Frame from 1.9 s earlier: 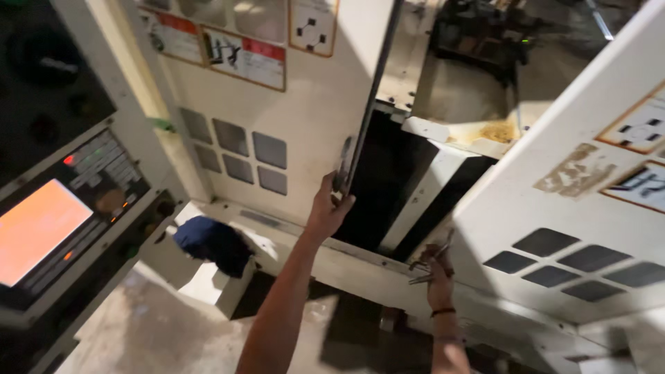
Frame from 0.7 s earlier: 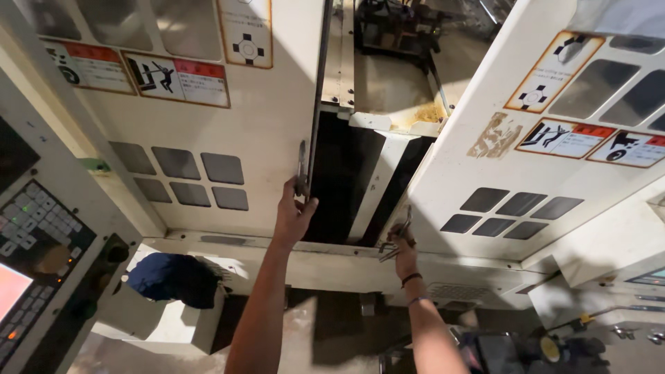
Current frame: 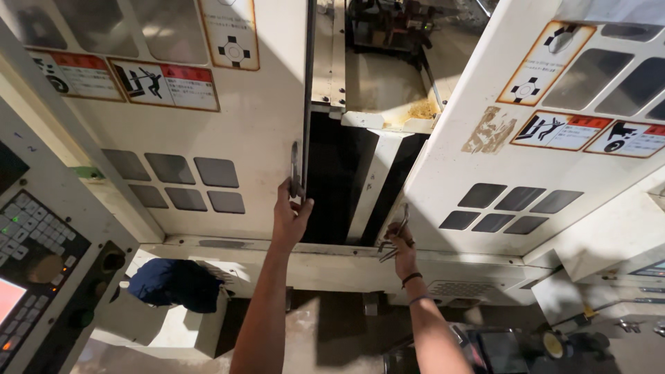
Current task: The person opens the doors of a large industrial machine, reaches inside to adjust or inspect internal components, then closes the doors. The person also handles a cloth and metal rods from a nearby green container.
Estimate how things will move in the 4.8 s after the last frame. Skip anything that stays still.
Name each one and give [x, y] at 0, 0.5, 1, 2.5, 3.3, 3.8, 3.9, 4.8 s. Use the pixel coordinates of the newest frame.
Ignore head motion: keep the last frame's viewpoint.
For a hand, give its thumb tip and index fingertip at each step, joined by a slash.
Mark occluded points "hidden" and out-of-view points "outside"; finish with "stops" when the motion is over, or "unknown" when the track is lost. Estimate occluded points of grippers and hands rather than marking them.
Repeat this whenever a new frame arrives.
cream sliding machine door with windows and dark edge seal: [199, 125] [201, 123] [197, 125] [212, 133] [217, 141] [215, 137] [218, 140] [242, 138]
bunch of short steel rods: [391, 250] [389, 250] [389, 250] [387, 250] [387, 251] [390, 245] [393, 241] [400, 241]
left hand: [310, 200]/[294, 178] [310, 200]/[295, 178] [308, 200]/[292, 179] [320, 206]/[306, 182] [320, 208]/[307, 181] [321, 205]/[301, 180] [322, 204]/[302, 181] [326, 194]/[308, 177]

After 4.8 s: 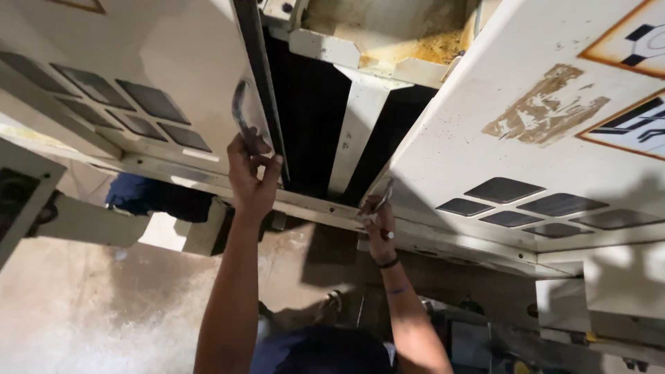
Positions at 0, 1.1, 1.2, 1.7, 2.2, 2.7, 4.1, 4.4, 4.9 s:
cream sliding machine door with windows and dark edge seal: [140, 68] [123, 48] [124, 50] [112, 52] stops
cream sliding machine door with torn sticker patch: [556, 125] [562, 134] [560, 137] [560, 137] [555, 133] stops
left hand: [277, 159]/[252, 133] [270, 168]/[251, 139] [270, 168]/[252, 137] [271, 168]/[255, 143] [271, 172]/[254, 140] stops

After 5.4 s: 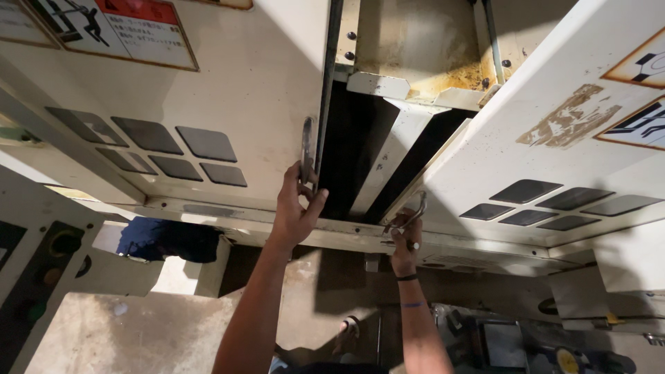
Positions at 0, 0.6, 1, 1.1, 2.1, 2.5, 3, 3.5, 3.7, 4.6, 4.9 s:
cream sliding machine door with windows and dark edge seal: [192, 93] [196, 94] [195, 94] [192, 92] [190, 95] [193, 94] [180, 96] [115, 108] [92, 105] [88, 67] [76, 50]
cream sliding machine door with torn sticker patch: [572, 137] [576, 140] [573, 141] [573, 139] [569, 135] [571, 134] [585, 144] [572, 182] [568, 192] [532, 197] hidden
bunch of short steel rods: [401, 235] [403, 237] [401, 237] [400, 235] [400, 234] [400, 233] [414, 233] [450, 244] [457, 246] [339, 215] [319, 146]
left hand: [324, 191]/[310, 161] [319, 191]/[311, 162] [319, 192]/[311, 162] [320, 192]/[306, 161] [322, 191]/[306, 159] [321, 191]/[307, 159] [305, 186]/[293, 167] [234, 172]/[213, 155] [211, 167]/[186, 149] [209, 147]/[185, 149] [207, 149]/[187, 151]
right hand: [394, 230]/[403, 211] [395, 232]/[404, 213] [395, 232]/[403, 213] [394, 233]/[401, 213] [394, 230]/[402, 210] [393, 231]/[403, 211] [418, 227]/[409, 222] [465, 234]/[459, 227] [474, 241]/[480, 227] [345, 220]/[342, 211] [320, 146]/[317, 141]

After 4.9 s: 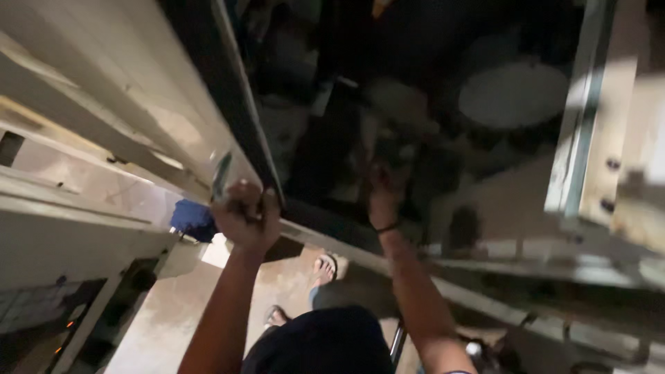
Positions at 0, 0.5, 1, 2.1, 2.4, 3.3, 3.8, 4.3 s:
cream sliding machine door with windows and dark edge seal: [135, 88] [142, 93] [145, 88] [135, 75] [145, 60] [179, 75] [192, 79] [189, 88]
bunch of short steel rods: [374, 171] [350, 83] [372, 104] [369, 98] [378, 110] hidden hidden hidden
left hand: [261, 194]/[239, 193] [275, 171]/[259, 168] [278, 170]/[273, 174] [276, 170]/[253, 156] [282, 166]/[258, 156] [283, 172]/[265, 176] [265, 181]/[236, 179] [265, 171]/[238, 164]
right hand: [376, 172]/[372, 165] [351, 83]/[348, 85] [404, 91]/[385, 93] [384, 99]/[380, 95] [376, 95]/[375, 92] [347, 102]/[351, 96] [352, 95]/[355, 97] [356, 179]/[359, 171]

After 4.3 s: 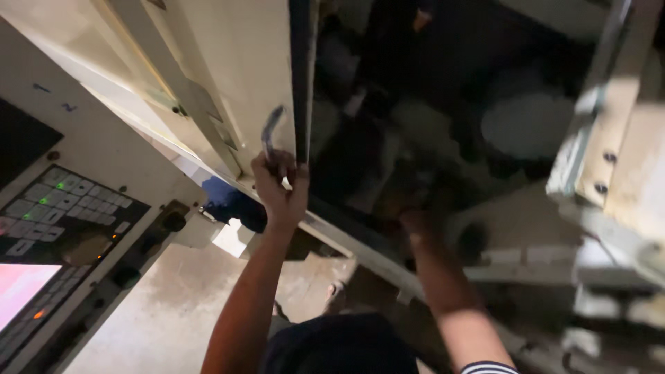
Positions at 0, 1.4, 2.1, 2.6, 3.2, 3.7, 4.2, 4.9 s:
cream sliding machine door with windows and dark edge seal: [244, 78] [422, 239] [428, 256] stops
short shiny machined steel rod: hidden hidden hidden hidden [602, 207] [583, 354] [558, 282] [595, 230]
steel rod workpiece: hidden hidden hidden hidden hidden [636, 372] [626, 317] [664, 249]
left hand: [301, 167]/[280, 156] [516, 307]/[508, 284] outside outside/[660, 262] [618, 215]/[609, 206] [612, 363]/[602, 344] [598, 289]/[572, 299] [628, 233]/[626, 241]
right hand: [378, 189]/[382, 182] outside outside outside outside outside outside outside

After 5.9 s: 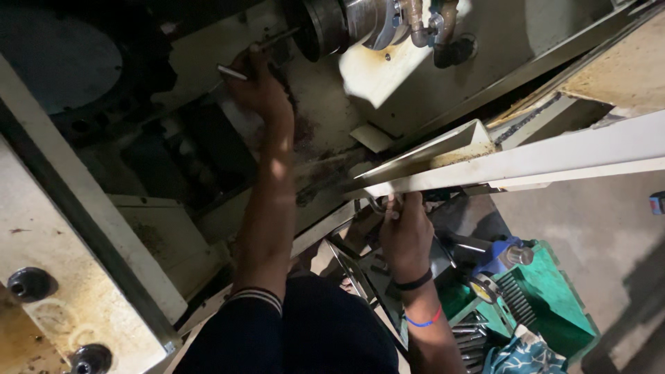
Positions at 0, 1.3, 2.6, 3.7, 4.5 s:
cream sliding machine door with torn sticker patch: [525, 161] [525, 161] [525, 161] [307, 218] [201, 349]
bunch of short steel rods: [394, 212] [392, 210] [367, 210] [288, 219] [204, 282]
short shiny machined steel rod: [233, 73] [224, 68] [216, 35] outside outside
steel rod workpiece: [279, 38] [251, 40] hidden hidden hidden
left hand: [254, 52]/[259, 54] [246, 48]/[237, 46] [239, 26]/[236, 28] outside outside
right hand: [390, 199]/[405, 181] [388, 195]/[396, 178] [359, 196]/[376, 178] [273, 214]/[287, 195] [183, 285]/[188, 272]

